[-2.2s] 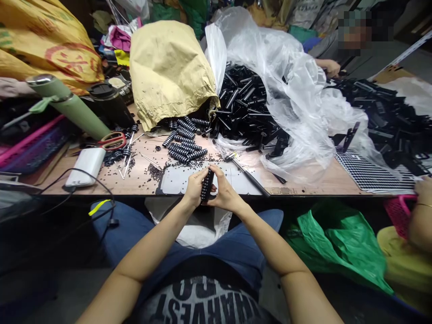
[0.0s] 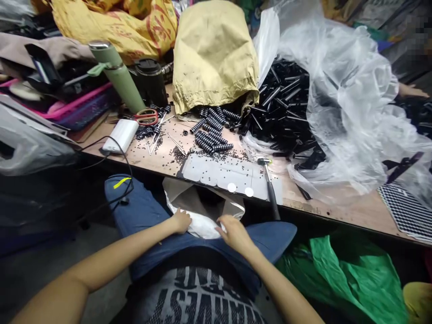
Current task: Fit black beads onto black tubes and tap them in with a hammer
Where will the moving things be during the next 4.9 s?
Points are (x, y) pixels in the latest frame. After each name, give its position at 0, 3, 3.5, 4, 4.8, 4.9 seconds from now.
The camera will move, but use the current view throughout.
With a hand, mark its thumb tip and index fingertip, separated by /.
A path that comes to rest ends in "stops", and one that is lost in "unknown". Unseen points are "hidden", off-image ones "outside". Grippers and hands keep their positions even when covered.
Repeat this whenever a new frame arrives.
black plastic tube: hidden hidden hidden hidden (255, 140) (250, 155)
white woven sack: (202, 212) (214, 213) (208, 218) stops
left hand: (188, 226)/(191, 223) (216, 188)/(217, 165) (217, 145)/(214, 142) (232, 147)/(237, 145) (227, 150)/(227, 145) (235, 156)/(234, 149)
right hand: (220, 222)/(220, 218) (216, 233)/(216, 229) (223, 225)/(219, 221) (254, 178)/(251, 177) (258, 136)/(257, 148) (260, 142)/(258, 155)

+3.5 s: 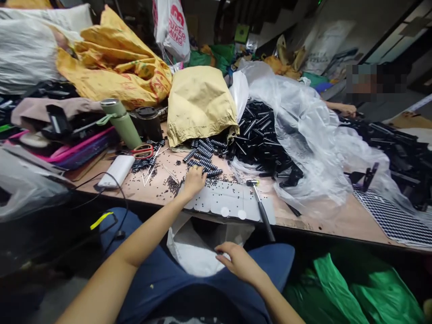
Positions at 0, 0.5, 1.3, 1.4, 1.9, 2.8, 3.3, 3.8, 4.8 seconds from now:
small hammer with black handle: (262, 210) (262, 210) (262, 210) (262, 210) (262, 210) (262, 210) (259, 198) (242, 201) (259, 207)
black plastic tube: hidden hidden (239, 165) (236, 179) (228, 190) (220, 196) (223, 196) (217, 196) hidden
strip of black beads: hidden hidden (208, 177) (213, 179) (219, 189) (216, 199) (220, 196) (213, 197) hidden
left hand: (206, 172)/(204, 170) (220, 173)/(224, 171) (215, 177)/(214, 172) (222, 181)/(221, 176) (227, 183)/(225, 184) (226, 183)/(228, 188) (218, 198)/(225, 193) (228, 208)/(228, 193) (168, 226)/(168, 213)
right hand: (219, 255)/(214, 250) (242, 200)/(239, 199) (240, 162)/(242, 172) (242, 168)/(243, 179) (222, 206)/(232, 175) (215, 213)/(225, 181) (258, 207)/(262, 206) (246, 215)/(242, 221) (231, 207)/(236, 199)

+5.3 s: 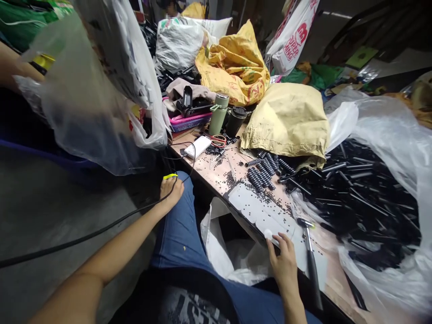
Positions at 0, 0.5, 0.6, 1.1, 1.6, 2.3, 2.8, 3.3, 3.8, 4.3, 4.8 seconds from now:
black plastic tube: hidden hidden hidden hidden hidden hidden (267, 218) (278, 223) (276, 224) (278, 228) (287, 226)
strip of black beads: hidden hidden hidden hidden hidden (266, 204) (264, 209) (261, 206) (262, 209) (269, 200) (271, 215)
black cable with yellow tag: (175, 183) (139, 196) (162, 193) (164, 186) stops
left hand: (181, 183)/(178, 185) (158, 187)/(154, 190) (177, 187)/(173, 188) (258, 189)/(266, 190) (256, 187)/(260, 188) (277, 206)/(271, 205) (267, 213)/(265, 212) (261, 212)/(259, 210) (257, 212)/(260, 206) (276, 200)/(274, 197) (286, 205)/(284, 205)
right hand: (269, 242)/(272, 237) (267, 245)/(268, 241) (267, 246)/(267, 242) (280, 258)/(277, 255) (307, 193)/(302, 193) (263, 220)/(276, 205) (266, 217)/(265, 207) (271, 223)/(274, 213) (264, 225)/(286, 213) (266, 231)/(291, 219) (268, 237)/(302, 211)

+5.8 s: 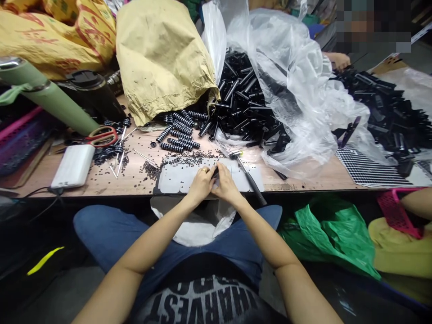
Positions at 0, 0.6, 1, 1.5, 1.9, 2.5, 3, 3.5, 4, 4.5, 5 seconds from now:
small hammer with black handle: (248, 177) (232, 182) (208, 191) (244, 162) (264, 175) stops
black plastic tube: hidden hidden hidden hidden hidden (199, 171) (218, 169) (218, 168) (211, 169) (199, 173) (201, 178)
strip of black beads: hidden hidden hidden hidden (174, 145) (187, 158) (198, 165) (187, 166) (188, 164) (194, 176) (197, 181)
left hand: (213, 177)/(215, 165) (213, 182)/(217, 171) (218, 184)/(219, 170) (176, 150)/(181, 147) (176, 146)/(176, 145) (195, 160)/(189, 162) (193, 170)/(192, 157) (190, 165)/(189, 160) (182, 150)/(188, 152) (193, 156)/(199, 157) (202, 160)/(203, 167)
right hand: (213, 184)/(218, 162) (238, 192)/(237, 198) (217, 196)/(218, 202) (237, 164)/(239, 162) (201, 132)/(199, 135) (195, 188)/(188, 149) (210, 180)/(216, 154) (213, 183)/(209, 156) (210, 187)/(205, 156) (192, 196)/(195, 151) (196, 200)/(198, 158)

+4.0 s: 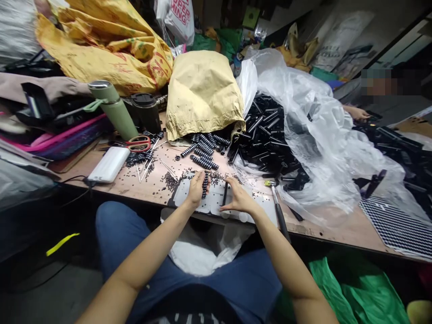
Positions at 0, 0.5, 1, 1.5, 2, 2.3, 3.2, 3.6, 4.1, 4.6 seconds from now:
small hammer with black handle: (279, 212) (279, 212) (279, 212) (279, 212) (279, 206) (254, 218) (261, 203) (261, 205) (262, 209) (262, 214)
black plastic tube: (225, 193) (215, 196) (215, 201) (217, 201) (223, 200) (224, 199) (210, 249) hidden hidden hidden
strip of black beads: (205, 184) (210, 197) (211, 204) (215, 203) (219, 199) (220, 199) (210, 247) hidden hidden hidden
black plastic tube: hidden hidden hidden hidden hidden hidden hidden hidden (220, 170) (216, 205)
strip of black beads: hidden hidden hidden hidden hidden hidden hidden (209, 175) (205, 178) (202, 182)
left hand: (206, 172)/(209, 174) (216, 179)/(219, 181) (223, 185)/(221, 191) (226, 189)/(227, 191) (219, 203)/(226, 197) (218, 203)/(226, 197) (206, 177)/(205, 172) (198, 173)/(201, 174) (210, 177)/(211, 168) (220, 203)/(219, 208)
right hand: (222, 212)/(223, 180) (207, 219)/(220, 176) (209, 224)/(220, 182) (212, 217)/(225, 184) (278, 216)/(282, 219) (258, 234)/(254, 239) (265, 215)/(267, 218) (238, 169)/(235, 167) (228, 161)/(229, 165) (208, 219)/(213, 187)

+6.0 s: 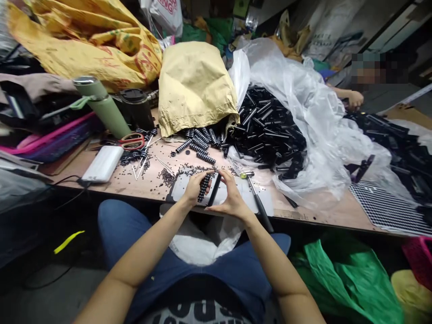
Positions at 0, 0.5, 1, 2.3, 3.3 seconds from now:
small hammer with black handle: (258, 200) (258, 200) (258, 200) (249, 191) hidden
black plastic tube: (214, 190) (213, 190) (223, 187) (209, 210) hidden
strip of black beads: (203, 187) (209, 193) (222, 190) (206, 212) hidden
left hand: (207, 171)/(213, 170) (216, 174)/(218, 180) (219, 192)/(222, 182) (210, 179)/(211, 176) (205, 162)/(206, 157)
right hand: (207, 208)/(219, 170) (205, 212)/(216, 172) (222, 197)/(232, 179) (252, 198)/(251, 204) (221, 186)/(221, 179)

